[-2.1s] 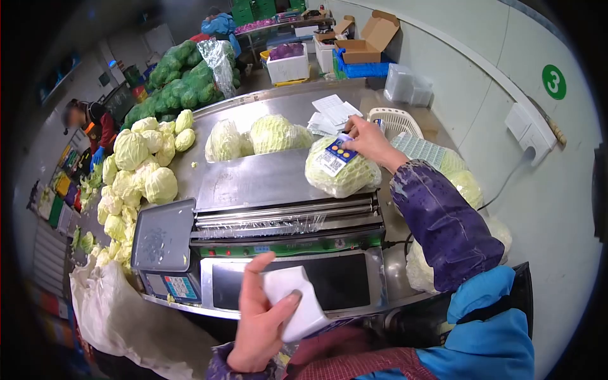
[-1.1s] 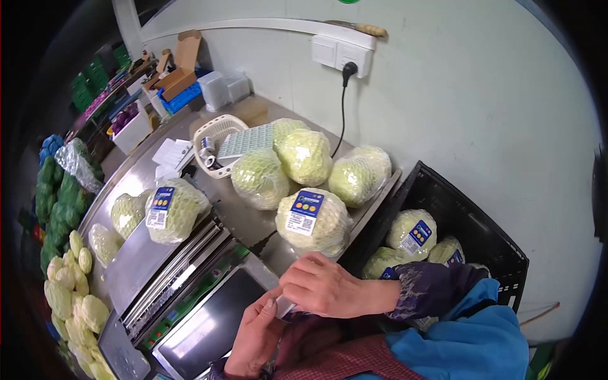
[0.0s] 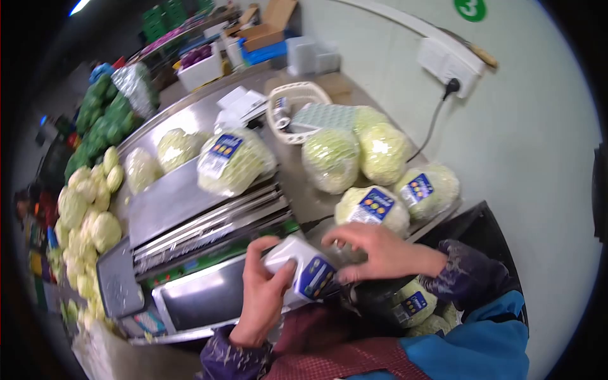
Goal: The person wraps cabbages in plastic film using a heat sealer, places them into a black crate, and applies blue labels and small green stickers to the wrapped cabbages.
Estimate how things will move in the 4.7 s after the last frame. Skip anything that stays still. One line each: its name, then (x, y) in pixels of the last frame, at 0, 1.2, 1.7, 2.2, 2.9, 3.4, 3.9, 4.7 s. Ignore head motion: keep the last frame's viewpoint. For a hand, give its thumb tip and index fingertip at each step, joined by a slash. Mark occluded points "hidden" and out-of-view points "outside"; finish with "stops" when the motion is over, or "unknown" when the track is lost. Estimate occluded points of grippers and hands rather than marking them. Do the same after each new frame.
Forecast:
strip of blue labels on white backing: (299, 269) (292, 268) (265, 248) (289, 270) (289, 249) (211, 276) (208, 283) (119, 268)
blue label with QR code: (314, 277) (390, 148) (390, 148) (390, 148) (390, 148) (390, 148) (390, 148) hidden
blue label with QR code: hidden hidden (279, 271) (285, 269) (325, 128) (315, 138) (258, 155) hidden
blue label with QR code: hidden hidden hidden hidden hidden hidden (216, 264) (151, 148)
left hand: (293, 263)/(279, 244) (279, 259)/(256, 234) (228, 247)/(227, 217) (269, 254)/(292, 245) (258, 246)/(251, 233) (179, 263)/(162, 224) (179, 260)/(184, 238) (111, 261)/(110, 247)
right hand: (342, 265)/(338, 241) (397, 140)/(400, 126) (292, 275)/(287, 261) (302, 262)/(296, 252) (341, 127)/(348, 115) (315, 148)/(310, 126) (206, 268)/(200, 246) (145, 140)/(146, 129)

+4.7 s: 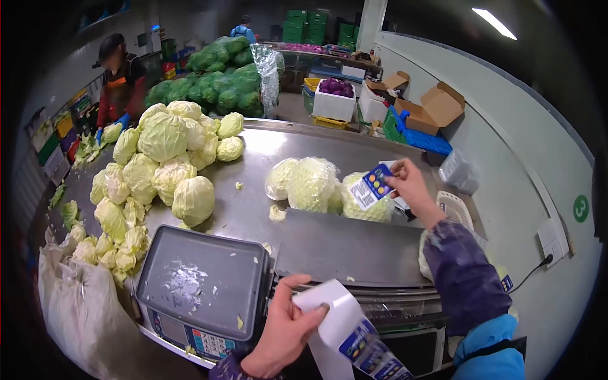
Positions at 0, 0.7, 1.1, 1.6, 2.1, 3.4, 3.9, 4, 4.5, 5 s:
strip of blue labels on white backing: (344, 328) (308, 327) (315, 324) (283, 311) (275, 311) (232, 287) (237, 290) (232, 297) outside outside
blue label with QR code: hidden (309, 312) (314, 312) (290, 183) (297, 184) stops
blue label with QR code: hidden hidden hidden hidden (283, 325) (248, 163) (264, 178) (247, 179) hidden hidden
left hand: (324, 310)/(308, 281) (292, 286)/(303, 282) (278, 289)/(309, 290) (278, 300)/(272, 283) (243, 286)/(254, 279) (224, 326)/(226, 307) (225, 329)/(229, 311) (224, 330)/(225, 309) outside outside
right hand: (388, 181)/(393, 170) (317, 299)/(311, 278) (317, 307)/(310, 300) (294, 172)/(298, 164) (281, 296)/(275, 289) (251, 154)/(257, 142) (264, 184)/(268, 175) (247, 182)/(254, 170) outside outside

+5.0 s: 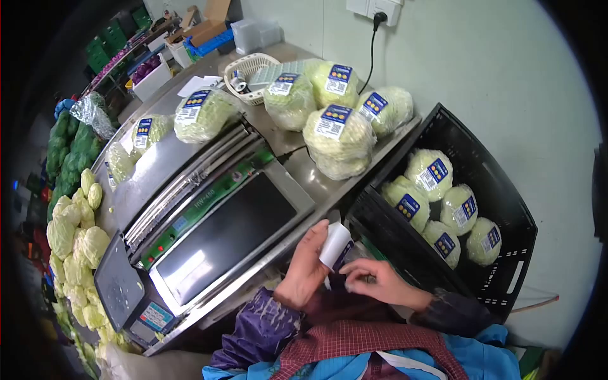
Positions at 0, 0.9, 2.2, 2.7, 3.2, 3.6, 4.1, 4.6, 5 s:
strip of blue labels on white backing: (337, 249) (313, 273) (303, 247) hidden hidden hidden hidden hidden hidden
sheet of small green stickers: (278, 73) (278, 73) (278, 73) (282, 76) (284, 78) (303, 122) (333, 242) (376, 257) (377, 261)
left hand: (323, 228)/(327, 221) (305, 259)/(317, 256) (285, 258)/(293, 254) unknown
right hand: (353, 287)/(345, 266) (315, 266)/(316, 257) (306, 222)/(308, 211) unknown

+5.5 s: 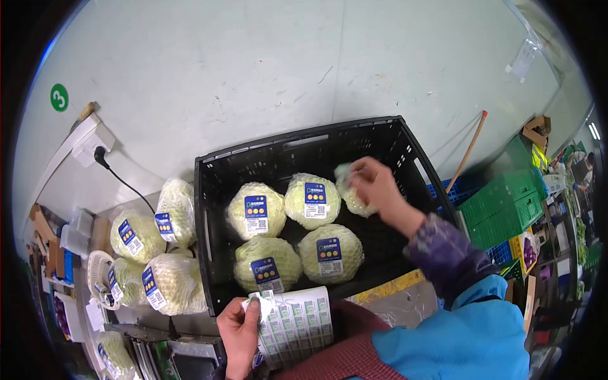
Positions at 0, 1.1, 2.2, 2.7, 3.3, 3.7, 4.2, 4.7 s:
sheet of small green stickers: (293, 326) (282, 337) (267, 350) (262, 359) (261, 369) (239, 359) (251, 348) (253, 353)
left hand: (256, 302)/(258, 309) (240, 322)/(247, 324) (236, 345)/(238, 341) (230, 359)/(234, 355) (232, 368)/(234, 365) (210, 356)/(195, 342) (231, 351)/(223, 344) (230, 343)/(229, 343)
right hand: (349, 184)/(350, 178) (311, 182)/(315, 185) (252, 192)/(260, 184) (253, 230)/(259, 229) (259, 262)/(263, 258) (250, 301)/(254, 292) (269, 333)/(262, 321) (275, 323)/(265, 309)

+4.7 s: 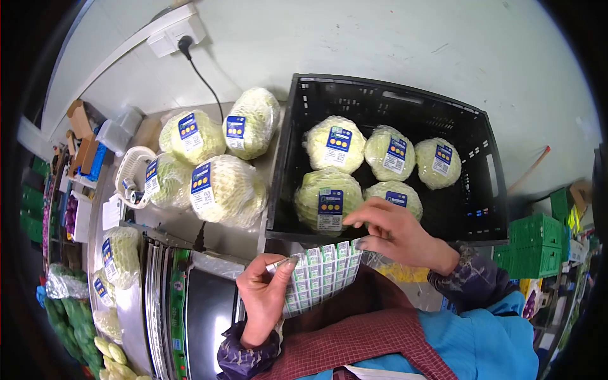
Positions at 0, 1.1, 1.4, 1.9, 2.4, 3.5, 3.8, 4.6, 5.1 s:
sheet of small green stickers: (318, 277) (304, 295) (278, 310) (234, 332) (200, 328) (201, 275) (197, 281) (173, 272) (174, 275)
left hand: (293, 261)/(288, 262) (277, 280)/(274, 282) (253, 296)/(254, 297) (210, 319)/(214, 319) (175, 310)/(182, 306) (178, 261)/(183, 260) (176, 267)/(181, 267) (153, 268)/(163, 262) (158, 271)/(165, 264)
right hand: (360, 246)/(354, 228) (392, 186)/(404, 176) (251, 166)/(256, 169) (194, 164)/(204, 162) (176, 205)/(182, 199) (236, 113)/(248, 102) (220, 113)/(227, 98) (150, 173)/(157, 167) (132, 211)/(133, 204)

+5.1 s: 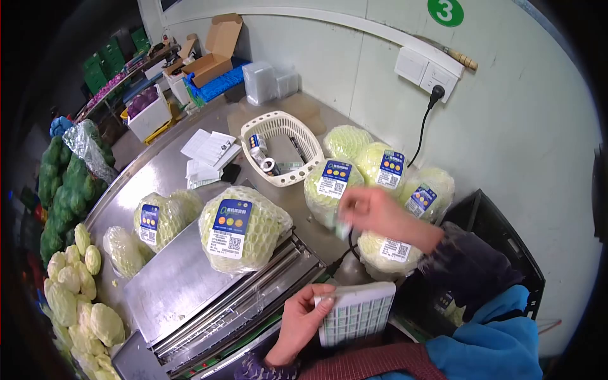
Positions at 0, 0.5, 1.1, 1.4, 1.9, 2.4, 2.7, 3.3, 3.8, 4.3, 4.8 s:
sheet of small green stickers: (355, 312) (350, 313) (338, 335) (323, 359) outside outside outside outside (146, 377) (143, 374) outside
left hand: (332, 297)/(335, 291) (331, 303)/(333, 300) (322, 328)/(324, 320) (302, 352)/(305, 344) outside/(257, 375) outside outside outside (125, 360)/(130, 365) (129, 364)/(131, 368) (126, 372)/(130, 377)
right hand: (344, 215)/(347, 209) (338, 158)/(352, 150) (234, 189)/(239, 194) (231, 192)/(239, 194) (238, 194)/(253, 182) outside/(236, 372) outside outside/(132, 376) (111, 248)/(115, 239) (151, 201)/(162, 189) (108, 242)/(115, 240)

